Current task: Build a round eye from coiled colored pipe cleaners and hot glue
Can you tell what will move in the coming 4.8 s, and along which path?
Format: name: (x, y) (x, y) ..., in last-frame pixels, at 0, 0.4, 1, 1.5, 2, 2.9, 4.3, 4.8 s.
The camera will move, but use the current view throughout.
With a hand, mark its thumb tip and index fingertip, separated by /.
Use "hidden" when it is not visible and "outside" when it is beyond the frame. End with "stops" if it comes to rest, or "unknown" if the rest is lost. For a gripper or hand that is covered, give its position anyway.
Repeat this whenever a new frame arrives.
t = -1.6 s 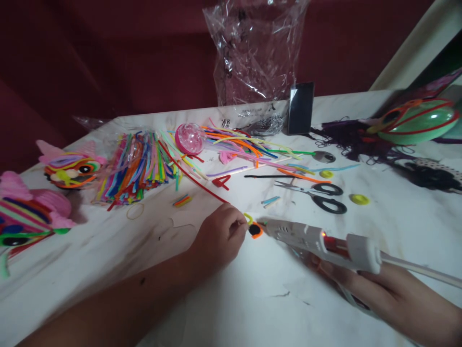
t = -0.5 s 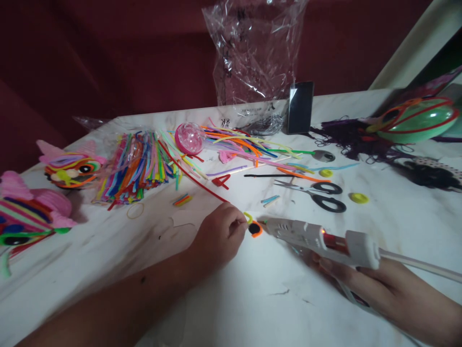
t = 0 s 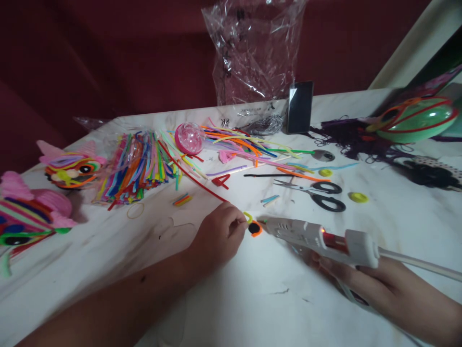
white hot glue gun: (323, 241) (324, 241) (325, 241) (325, 241) (324, 242) (324, 240) hidden (339, 256)

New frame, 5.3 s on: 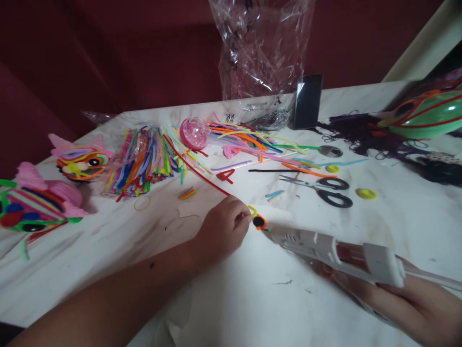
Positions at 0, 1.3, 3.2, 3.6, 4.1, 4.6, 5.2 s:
white hot glue gun: hidden (338, 252) hidden (347, 244) (342, 245) stops

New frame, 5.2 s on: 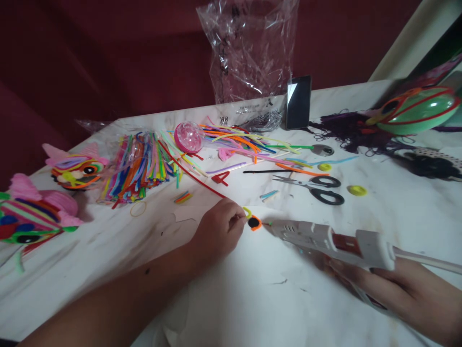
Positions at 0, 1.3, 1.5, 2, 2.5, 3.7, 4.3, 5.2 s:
white hot glue gun: (333, 243) (426, 194) (388, 202) (388, 219) stops
short yellow pipe cleaner: (248, 211) hidden hidden (259, 220) stops
left hand: (240, 219)/(242, 225) (239, 217)/(241, 223) (240, 215)/(242, 221) (250, 231)/(251, 240) (256, 236)/(251, 241) (238, 223)/(241, 232) stops
right hand: (334, 268)/(326, 273) (389, 220)/(384, 210) (404, 218)/(393, 208) (382, 233)/(366, 226) (269, 227)/(274, 234) (263, 220)/(275, 229) (267, 222)/(260, 225) (266, 225)/(261, 226)

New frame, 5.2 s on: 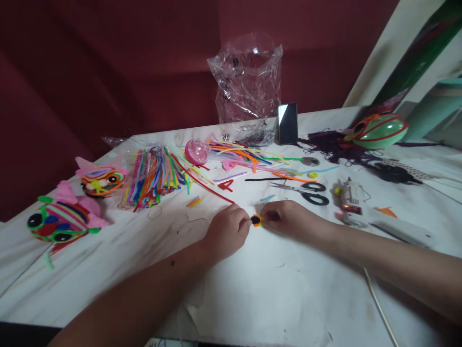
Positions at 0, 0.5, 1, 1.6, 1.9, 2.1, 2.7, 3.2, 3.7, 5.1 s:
left hand: (245, 221)/(247, 228) (245, 221)/(248, 228) (246, 222)/(247, 228) (253, 227)/(262, 225) (254, 227)/(261, 230) (255, 228)/(260, 232) (246, 223)/(249, 229) (246, 222)/(249, 229) (254, 229)/(261, 230) (254, 228)/(260, 230)
right hand: (267, 222)/(263, 224) (270, 219)/(263, 220) (269, 218)/(266, 222) (271, 213)/(265, 218) (266, 219)/(257, 222) (269, 213)/(259, 214) (274, 212)/(279, 220) (269, 214)/(263, 216) (266, 219)/(258, 219) (273, 219)/(266, 223)

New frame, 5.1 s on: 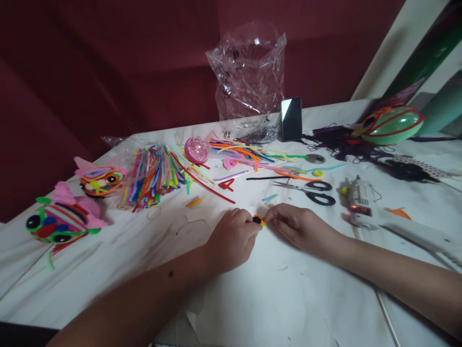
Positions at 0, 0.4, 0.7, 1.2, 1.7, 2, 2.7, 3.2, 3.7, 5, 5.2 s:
short yellow pipe cleaner: (263, 223) (263, 222) (264, 222) (264, 222) (264, 222) (262, 224) (262, 224) (263, 223) (263, 223) (261, 244) (262, 243)
black and orange pipe cleaner coil: (257, 221) (257, 221) (257, 221) (257, 221) (257, 221) (257, 221) (257, 221) (257, 221) (257, 221) (253, 247) (254, 245)
white paper sheet: (248, 271) (248, 271) (248, 271) (248, 271) (248, 271) (248, 271) (248, 271) (248, 271) (248, 271) (264, 304) (265, 301)
left hand: (255, 230)/(262, 232) (255, 231)/(262, 232) (250, 225)/(257, 224) (248, 224)/(254, 225) (244, 224)/(249, 223) (245, 225)/(250, 224) (246, 225)/(250, 225) (245, 224)/(250, 224) (237, 220)/(241, 215) (250, 241)/(249, 240) (249, 233)/(249, 236)
right hand: (276, 220)/(267, 224) (271, 214)/(266, 215) (273, 205)/(278, 204) (280, 203)/(279, 209) (276, 205)/(283, 214) (271, 226)/(260, 229) (269, 229)/(257, 233) (273, 217)/(277, 221) (279, 206)/(279, 210) (263, 243)/(259, 241) (263, 242)/(259, 239)

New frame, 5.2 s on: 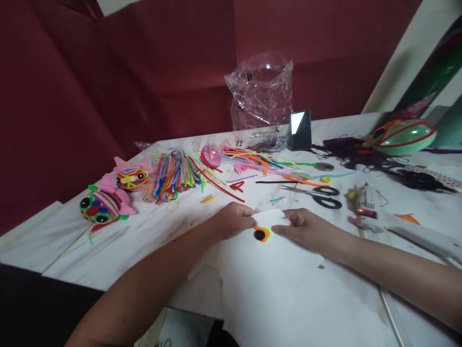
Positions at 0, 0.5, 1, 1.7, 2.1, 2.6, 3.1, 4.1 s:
short yellow pipe cleaner: (268, 233) (268, 230) (265, 232) (265, 231) (264, 231) (266, 230) (265, 232) (271, 212)
black and orange pipe cleaner coil: (260, 234) (261, 231) (258, 233) (257, 232) (258, 232) (260, 231) (259, 232) (265, 212)
white paper sheet: (269, 283) (269, 279) (269, 281) (269, 280) (270, 280) (272, 279) (271, 279) (266, 261)
left hand: (256, 224)/(256, 228) (256, 210)/(256, 218) (260, 225)/(261, 216) (254, 217)/(260, 215) (255, 218)/(260, 215) (255, 220)/(265, 218) (256, 218)/(260, 222) (189, 169)/(191, 164)
right hand: (269, 230)/(265, 231) (270, 230)/(272, 230) (273, 212)/(273, 212) (292, 190)/(298, 203) (281, 204)/(280, 203) (274, 212)/(273, 206) (273, 216)/(273, 210) (283, 203)/(286, 199)

